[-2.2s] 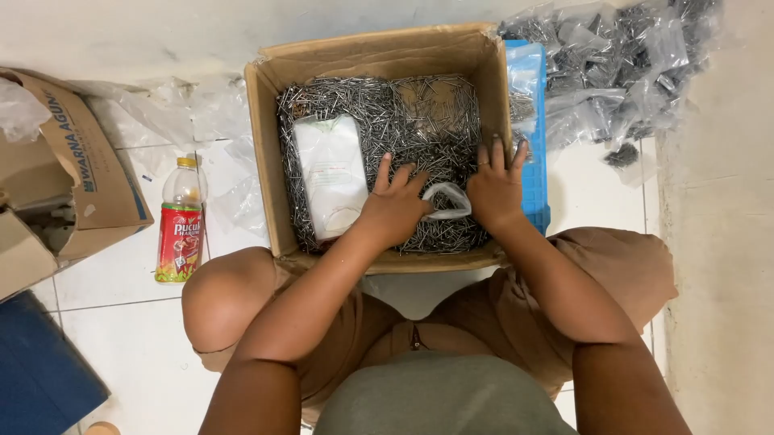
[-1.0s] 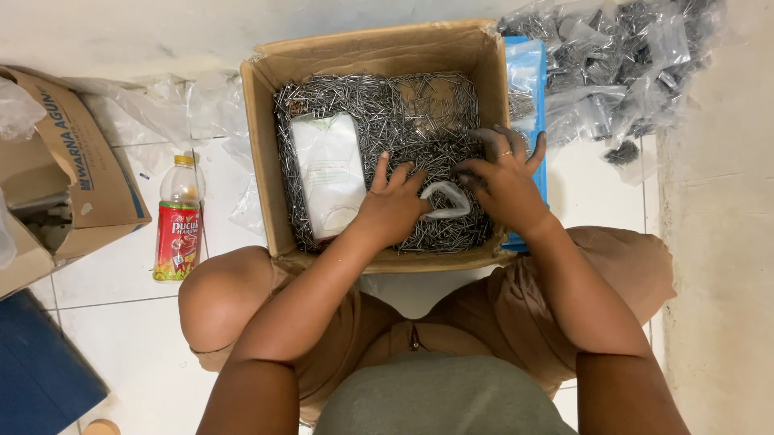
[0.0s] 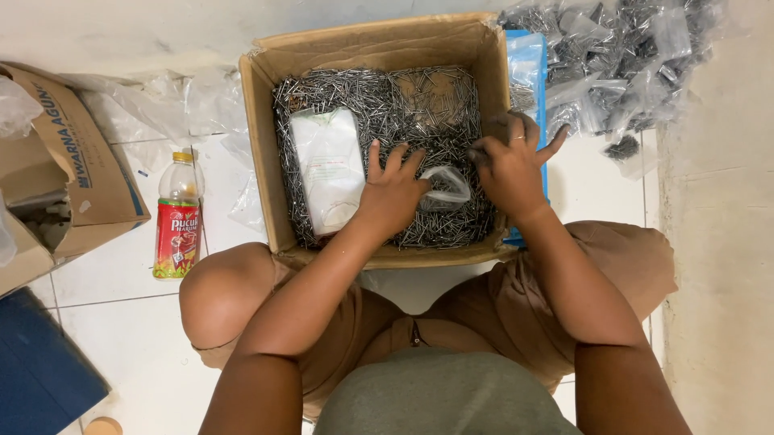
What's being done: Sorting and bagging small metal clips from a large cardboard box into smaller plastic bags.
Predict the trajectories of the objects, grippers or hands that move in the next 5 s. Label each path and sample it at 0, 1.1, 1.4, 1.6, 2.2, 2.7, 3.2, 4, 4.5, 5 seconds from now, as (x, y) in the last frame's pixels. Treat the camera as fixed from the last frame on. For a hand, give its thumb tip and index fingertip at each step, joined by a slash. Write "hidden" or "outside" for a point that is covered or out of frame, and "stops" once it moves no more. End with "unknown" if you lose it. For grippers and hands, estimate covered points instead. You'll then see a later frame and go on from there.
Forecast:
right hand: (474, 156)/(480, 149) (487, 162)/(477, 157) (495, 181)/(489, 177) (480, 179)/(479, 174) (471, 175)/(477, 163) (459, 186)/(460, 180) (480, 185)/(473, 176) (495, 164)/(498, 157) (463, 188)/(462, 180) (468, 188)/(468, 179)

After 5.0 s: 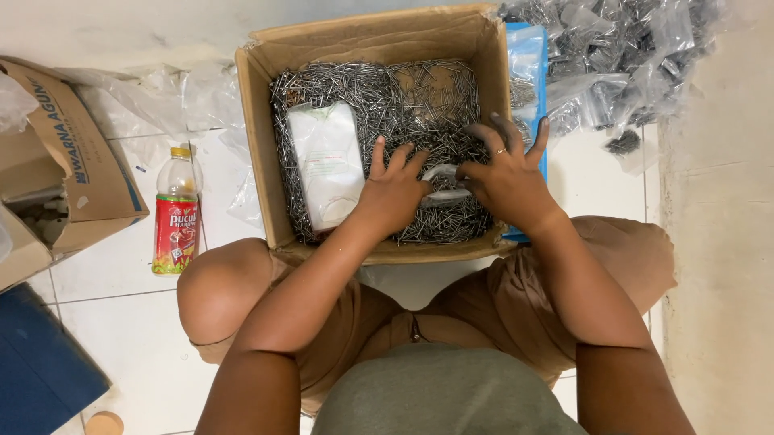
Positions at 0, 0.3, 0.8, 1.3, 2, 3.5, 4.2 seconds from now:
right hand: (468, 185)/(467, 176) (466, 180)/(468, 172) (468, 188)/(463, 173) (466, 186)/(463, 175) (470, 166)/(479, 158) (481, 183)/(483, 183) (470, 175)/(471, 168)

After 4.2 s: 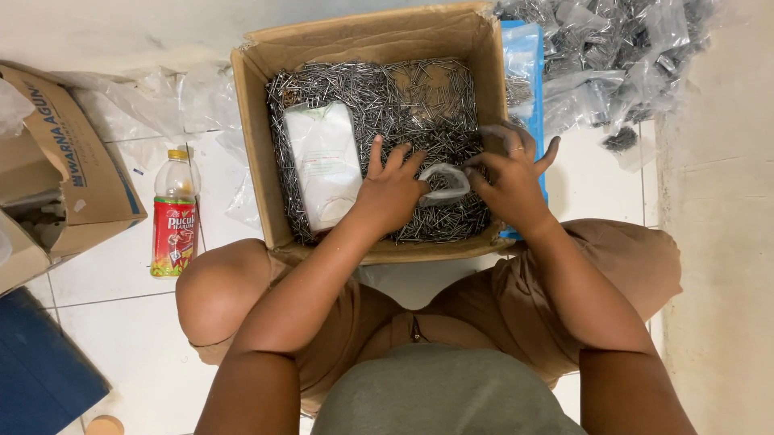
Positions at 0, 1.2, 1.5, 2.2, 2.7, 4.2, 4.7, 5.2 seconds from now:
right hand: (468, 173)/(469, 166) (474, 166)/(486, 164) (459, 173)/(474, 170) (487, 199)/(484, 196) (477, 194)/(471, 183) (472, 203)/(470, 197) (478, 217)/(477, 208) (462, 196)/(467, 189)

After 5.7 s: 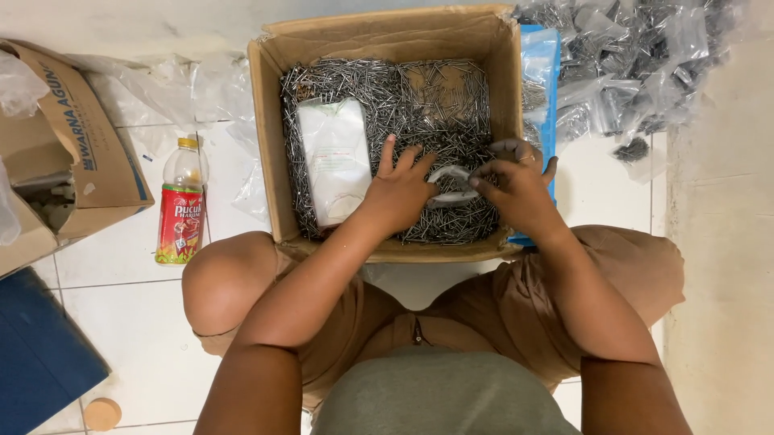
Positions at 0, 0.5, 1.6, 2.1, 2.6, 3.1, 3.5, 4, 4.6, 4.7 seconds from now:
small clear plastic bag: (451, 186) (454, 186) (464, 188) (468, 191) (466, 183) (463, 180) (457, 181) (456, 181) (462, 181) (460, 190)
left hand: (419, 197)/(430, 193) (424, 189)/(433, 185) (445, 197)/(443, 189) (450, 188)/(444, 186) (447, 189)/(440, 187) (444, 180)/(433, 179) (431, 180)/(425, 175) (442, 189)/(429, 183) (452, 197)/(445, 200) (448, 193)/(439, 192)
right hand: (472, 183)/(474, 176) (483, 213)/(485, 195) (490, 192)/(486, 187) (500, 184)/(499, 176) (492, 190)/(493, 185) (476, 189)/(489, 173) (477, 186)/(487, 171) (474, 185)/(475, 170) (471, 214)/(473, 193) (476, 198)/(480, 193)

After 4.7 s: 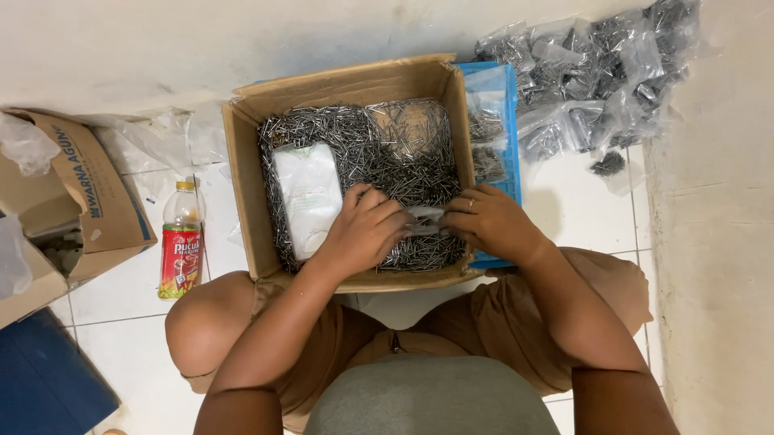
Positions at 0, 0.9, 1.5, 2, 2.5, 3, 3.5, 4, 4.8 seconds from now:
left hand: (412, 227)/(406, 225) (408, 230)/(399, 226) (407, 220)/(413, 209) (400, 210)/(414, 202) (419, 237)/(418, 205) (396, 214)/(409, 207) (399, 208)/(415, 209) (386, 197)/(404, 193) (408, 212)/(412, 190)
right hand: (440, 229)/(445, 224) (451, 223)/(454, 224) (439, 223)/(445, 181) (442, 215)/(440, 209) (428, 234)/(444, 184) (440, 222)/(436, 220) (443, 209)/(452, 206) (463, 209)/(452, 203) (450, 218)/(447, 189)

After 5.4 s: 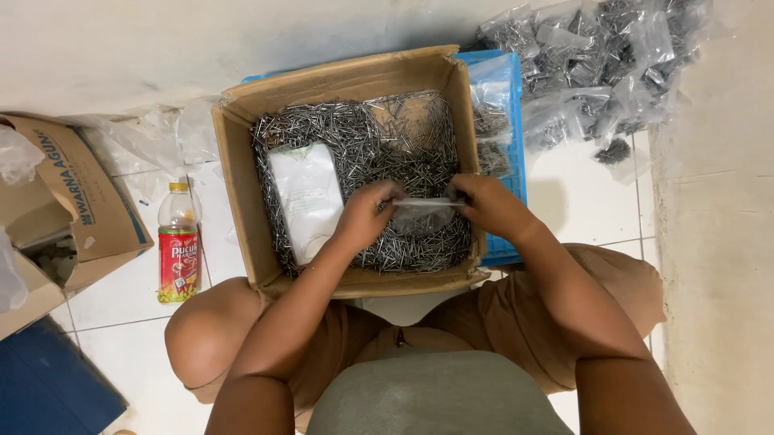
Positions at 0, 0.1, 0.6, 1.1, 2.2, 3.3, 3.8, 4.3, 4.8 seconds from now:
small clear plastic bag: (424, 214) (425, 214) (425, 209) (420, 220) (419, 215) (421, 214) (422, 215) (419, 227) (418, 230)
left hand: (397, 202)/(403, 199) (393, 202)/(399, 204) (398, 201)/(406, 201) (404, 220)/(414, 206) (399, 205)/(407, 195) stops
right hand: (457, 205)/(448, 190) (462, 206)/(448, 195) (442, 210)/(433, 187) (435, 222)/(426, 203) (445, 208)/(430, 192) (444, 208)/(437, 187) (433, 221)/(429, 195) (443, 237)/(413, 217) (416, 220)/(420, 220)

